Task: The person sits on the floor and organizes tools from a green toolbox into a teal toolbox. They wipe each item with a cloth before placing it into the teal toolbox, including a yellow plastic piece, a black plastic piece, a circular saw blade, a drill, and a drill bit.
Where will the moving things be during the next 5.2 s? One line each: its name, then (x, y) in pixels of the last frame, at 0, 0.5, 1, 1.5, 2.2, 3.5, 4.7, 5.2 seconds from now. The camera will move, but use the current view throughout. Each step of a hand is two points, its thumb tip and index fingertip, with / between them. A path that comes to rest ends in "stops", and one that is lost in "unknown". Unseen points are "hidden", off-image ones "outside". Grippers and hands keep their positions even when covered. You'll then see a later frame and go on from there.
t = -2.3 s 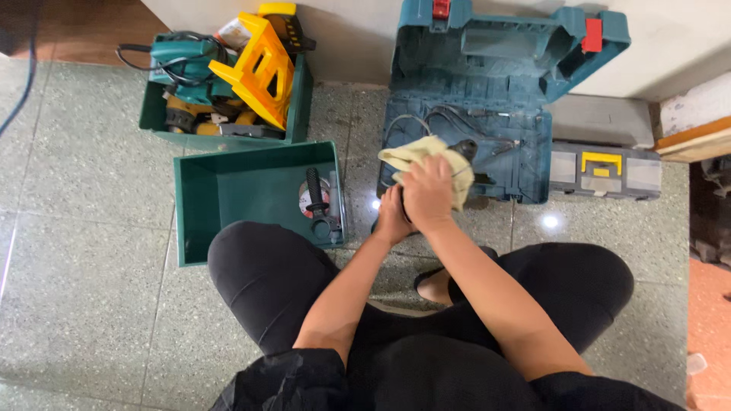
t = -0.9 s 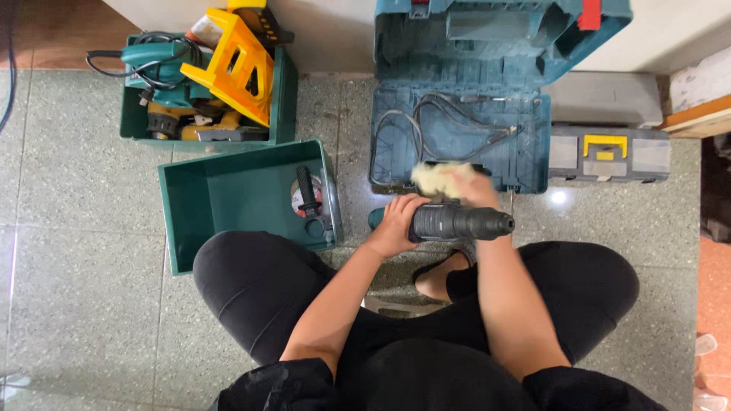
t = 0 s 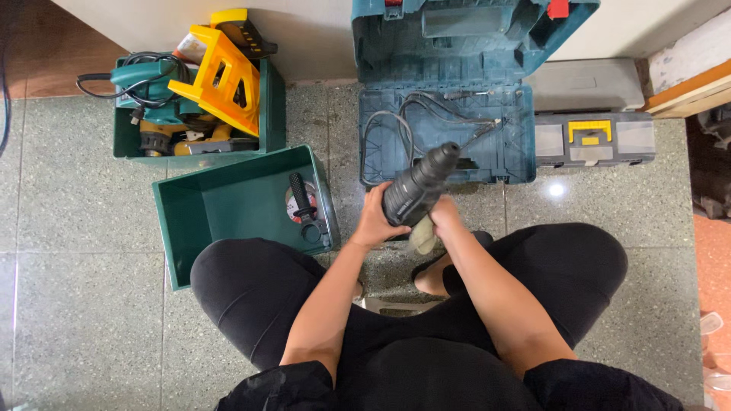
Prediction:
teal and black corded drill: (413, 194) (341, 185) (305, 190) (300, 197) (304, 194) (241, 232) (286, 233) (266, 241)
pale yellow cloth: (423, 234) (408, 209) (404, 214) (362, 148) (438, 198) (384, 178) (345, 207) (380, 170)
left hand: (410, 230)/(390, 182) (337, 197)/(336, 167) (318, 188)/(318, 166) (337, 191)/(331, 164) (304, 187)/(316, 167) (267, 199)/(287, 183) (289, 224)/(268, 231) (351, 160)/(352, 152)
right hand: (419, 191)/(414, 193) (401, 212)/(397, 206) (401, 231)/(402, 230) (363, 204)/(356, 157) (451, 201)/(440, 193) (368, 181)/(372, 161) (337, 202)/(337, 196) (389, 157)/(371, 155)

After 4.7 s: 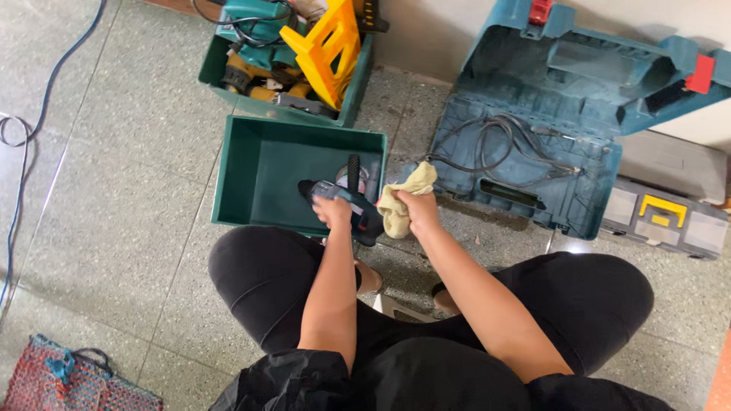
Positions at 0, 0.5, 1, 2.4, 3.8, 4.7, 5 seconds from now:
teal and black corded drill: (349, 208) (410, 238) stops
pale yellow cloth: (403, 199) (448, 172) (538, 107) (500, 130) (555, 135) (599, 129) (575, 136)
black power cord: (493, 146) (514, 134) (469, 139) (466, 178) (497, 172) (498, 135) (500, 168)
left hand: (337, 196)/(315, 197) (429, 156)/(431, 147) (422, 150)/(422, 141) (479, 197)/(475, 175) (402, 171)/(391, 136) (388, 157)/(371, 134) (464, 186)/(464, 137)
right hand: (398, 191)/(398, 186) (461, 162)/(443, 155) (564, 94)/(548, 86) (527, 115)/(505, 105) (577, 112)/(555, 104) (635, 115)/(609, 105) (593, 125)/(581, 117)

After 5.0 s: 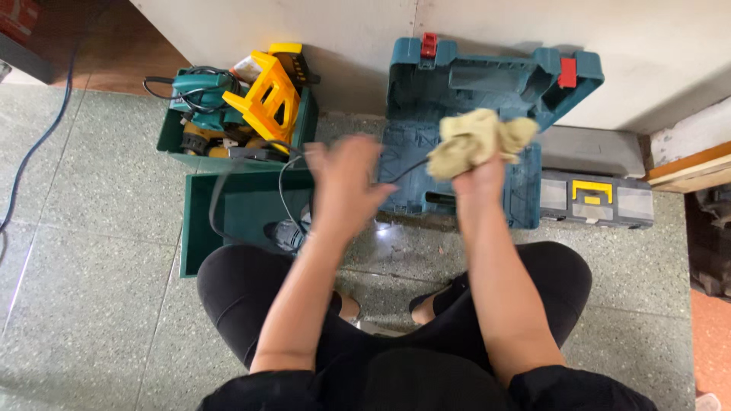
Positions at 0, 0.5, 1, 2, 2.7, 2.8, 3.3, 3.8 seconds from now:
pale yellow cloth: (477, 140) (460, 154) (440, 164) (468, 171) (478, 165) (438, 180) (448, 179) (416, 192)
black power cord: (405, 171) (401, 191) (294, 204) (424, 201) (408, 201) (403, 208) (396, 201) (290, 204)
left hand: (386, 193)/(375, 153) (393, 215)/(379, 169) (415, 207)/(409, 159) (422, 213)/(417, 202) (411, 210)/(404, 201) (412, 213)/(408, 198) (403, 210)/(400, 193) (399, 211)/(402, 189)
right hand: (487, 130)/(478, 125) (462, 137)/(455, 142) (455, 151)/(449, 147) (478, 160)/(484, 152) (489, 158)/(483, 146) (431, 194)/(433, 174) (444, 199)/(445, 166) (413, 201)/(417, 182)

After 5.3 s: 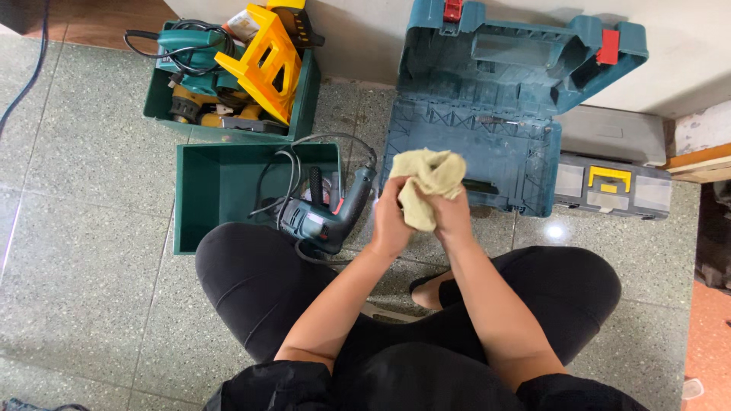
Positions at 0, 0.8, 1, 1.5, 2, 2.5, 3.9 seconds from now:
pale yellow cloth: (426, 183) (426, 177) (421, 172) (390, 186) (448, 144) (436, 151) (427, 235)
black power cord: (291, 183) (391, 248) (385, 233) (331, 221) (401, 173) (350, 171) (481, 161)
left hand: (425, 203)/(416, 178) (412, 147)/(408, 136) (427, 127)/(425, 126) (243, 86)/(259, 73) (394, 179)/(387, 180) (302, 164)/(293, 181) (457, 205)/(452, 192)
right hand: (422, 185)/(429, 163) (418, 168)/(420, 154) (404, 175)/(406, 156) (387, 180)/(390, 166) (466, 124)/(448, 119) (443, 125)/(430, 129) (517, 111)/(501, 127)

